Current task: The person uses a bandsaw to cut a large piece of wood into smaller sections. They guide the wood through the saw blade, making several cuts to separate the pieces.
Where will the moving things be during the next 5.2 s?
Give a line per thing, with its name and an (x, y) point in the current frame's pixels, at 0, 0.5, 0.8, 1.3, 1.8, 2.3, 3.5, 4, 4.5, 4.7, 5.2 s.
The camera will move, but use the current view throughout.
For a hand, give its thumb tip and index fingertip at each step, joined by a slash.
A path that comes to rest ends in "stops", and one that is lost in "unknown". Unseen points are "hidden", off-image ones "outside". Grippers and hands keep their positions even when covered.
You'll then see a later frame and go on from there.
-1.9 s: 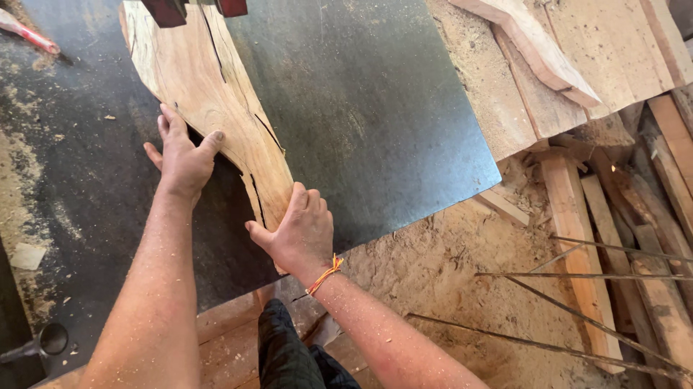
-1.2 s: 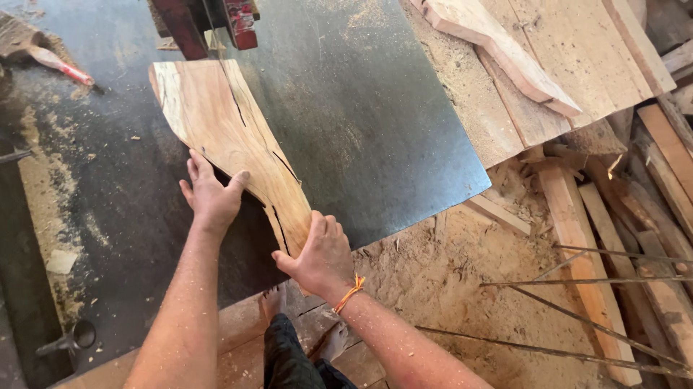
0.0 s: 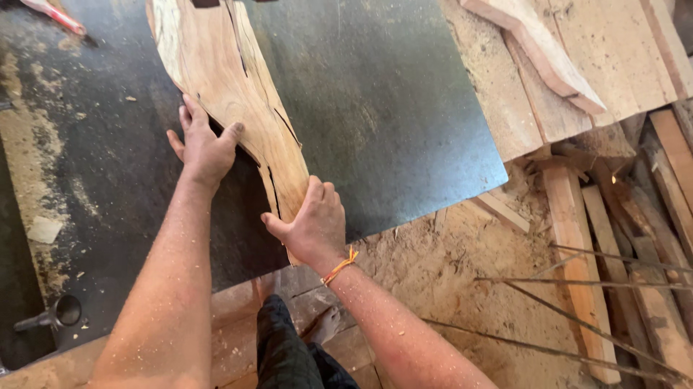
large curved wooden plank: (240, 99) (240, 95) (239, 94) (238, 92) (238, 94) (237, 92) (236, 90) (245, 121) (265, 156) (273, 174) (289, 188)
left hand: (242, 126)/(184, 98) (239, 121)/(181, 94) (237, 120)/(182, 93) (235, 116)/(183, 91) (233, 117)/(185, 92) (230, 114)/(185, 89) (233, 122)/(183, 93) (251, 150)/(198, 127) (265, 183)/(213, 162) (274, 200)/(220, 180) (237, 236)/(170, 206)
right hand: (266, 220)/(311, 182) (263, 215)/(310, 176) (262, 214)/(310, 174) (258, 210)/(307, 173) (256, 210)/(305, 173) (247, 207)/(298, 175) (250, 216)/(298, 183) (279, 241)/(322, 198) (300, 275)/(341, 229) (310, 296)/(351, 246) (390, 240)/(413, 205)

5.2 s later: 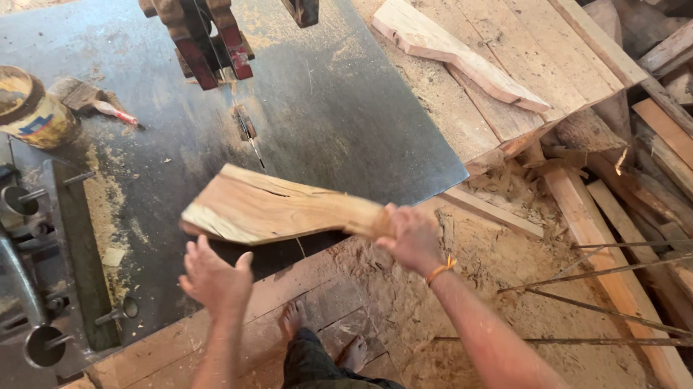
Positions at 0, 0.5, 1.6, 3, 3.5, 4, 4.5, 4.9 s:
large curved wooden plank: (287, 211) (311, 207) (272, 174) (274, 156) (270, 151) (267, 146) (265, 142) (262, 139)
left hand: (250, 254)/(198, 236) (254, 264)/(219, 252) (303, 245)/(235, 227) (285, 215)/(249, 192) (276, 211)/(239, 186) (270, 212)/(233, 185) (267, 206)/(230, 180) (266, 203)/(228, 176)
right hand: (375, 241)/(390, 211) (328, 218)/(347, 206) (290, 174)/(294, 148) (299, 169)/(305, 151) (293, 164)/(299, 150) (290, 166)/(295, 151) (288, 162)/(292, 147) (287, 157)/(289, 144)

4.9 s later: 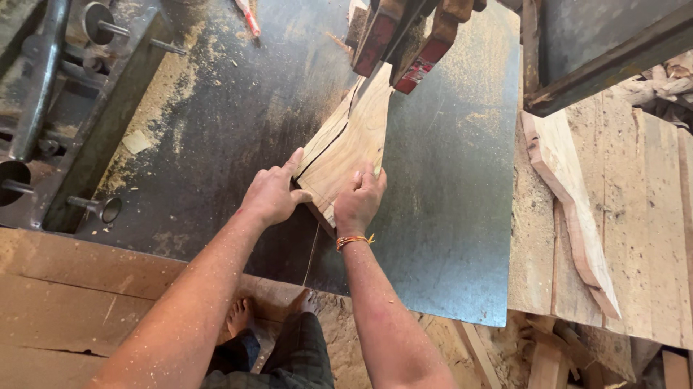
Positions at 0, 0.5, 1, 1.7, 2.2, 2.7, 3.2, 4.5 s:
large curved wooden plank: (353, 140) (360, 130) (381, 135) (361, 158) (355, 151) (349, 149) (348, 147) (344, 143)
narrow tapered wood offcut: hidden (324, 130) (243, 89) (235, 83) stops
left hand: (310, 199)/(296, 147) (309, 182)/(293, 144) (234, 147)/(206, 138) (352, 245)/(320, 187) (334, 249)/(305, 190) (328, 249)/(299, 185) (328, 244)/(298, 178) (323, 240)/(296, 173)
right hand: (360, 173)/(370, 162) (367, 163)/(375, 151) (392, 164)/(397, 152) (375, 164)/(374, 155) (367, 173)/(367, 146) (364, 172)/(365, 145) (362, 166)/(364, 140) (358, 162)/(365, 141)

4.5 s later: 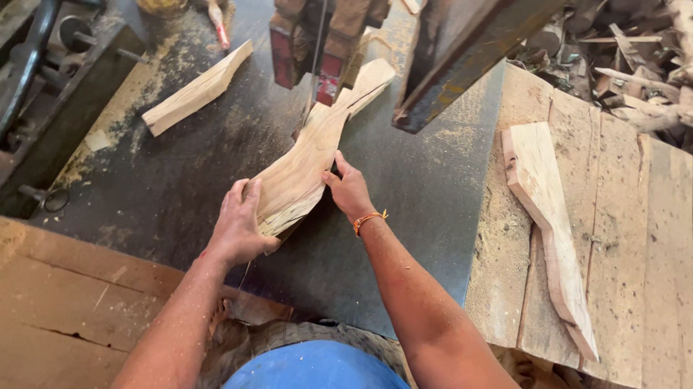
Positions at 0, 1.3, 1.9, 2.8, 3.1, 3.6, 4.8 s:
large curved wooden plank: (312, 153) (313, 150) (312, 147) (320, 146) (325, 162) (321, 185) (343, 201)
left hand: (274, 246)/(253, 179) (276, 242)/(255, 174) (279, 237)/(257, 171) (295, 239)/(269, 174) (297, 264)/(275, 200) (244, 257)/(224, 227) (263, 232)/(285, 208)
right hand: (323, 173)/(334, 152) (325, 166)/(335, 145) (326, 163)/(335, 142) (333, 163)/(335, 140) (337, 185)/(345, 163) (351, 219)/(356, 206) (411, 238)/(441, 203)

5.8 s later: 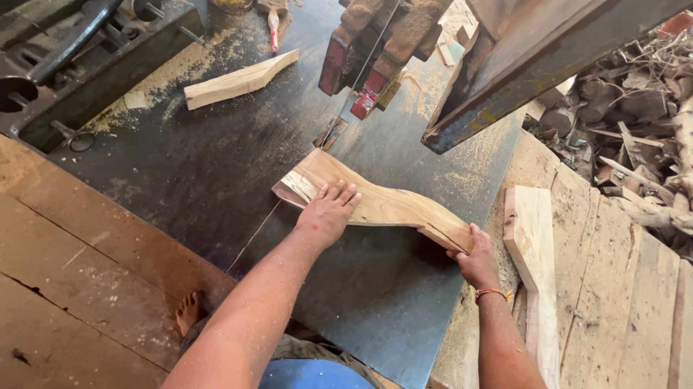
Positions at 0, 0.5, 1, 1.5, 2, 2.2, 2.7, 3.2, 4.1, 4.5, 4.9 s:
large curved wooden plank: (374, 204) (377, 196) (379, 196) (380, 193) (372, 194) (375, 194) (372, 191) (375, 187) (377, 182) (379, 179) (381, 176)
left hand: (341, 210)/(358, 193) (346, 202)/(360, 183) (348, 199)/(361, 181) (357, 196)/(362, 173) (338, 198)/(351, 176) (333, 196)/(348, 174) (338, 194)/(348, 173) (340, 192)/(350, 170) (343, 186)/(354, 163) (345, 181)/(357, 159) (346, 178)/(358, 157)
right hand: (450, 253)/(474, 224) (450, 242)/(476, 215) (451, 244)/(477, 217) (451, 240)/(475, 213) (444, 245)/(469, 219) (440, 246)/(467, 221) (442, 240)/(468, 211) (442, 234)/(469, 207) (444, 231)/(472, 202) stops

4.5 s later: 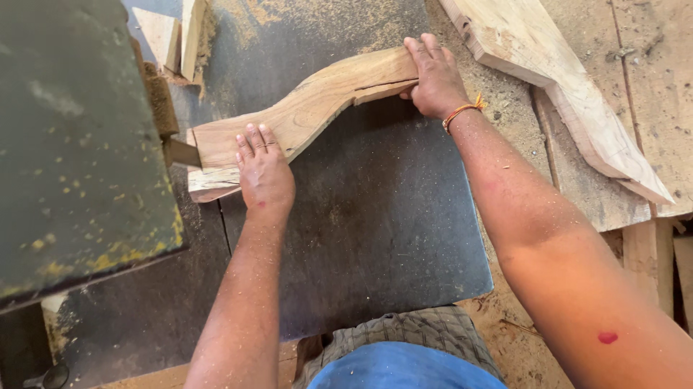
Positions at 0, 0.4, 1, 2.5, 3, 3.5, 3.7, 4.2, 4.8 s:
large curved wooden plank: (302, 112) (303, 106) (302, 95) (352, 186) (321, 212) (320, 245) (317, 246) (316, 221) (301, 213)
left hand: (271, 156)/(259, 125) (269, 152)/(258, 120) (265, 145)/(255, 112) (370, 208)/(350, 173) outside/(449, 309) unknown
right hand: (404, 95)/(406, 36) (403, 92)/(406, 32) (401, 87)/(407, 32) (389, 263)/(427, 220) (383, 268)/(410, 232) (385, 260)/(423, 225) (385, 260)/(422, 227) (391, 251)/(426, 220) (408, 237)/(444, 203)

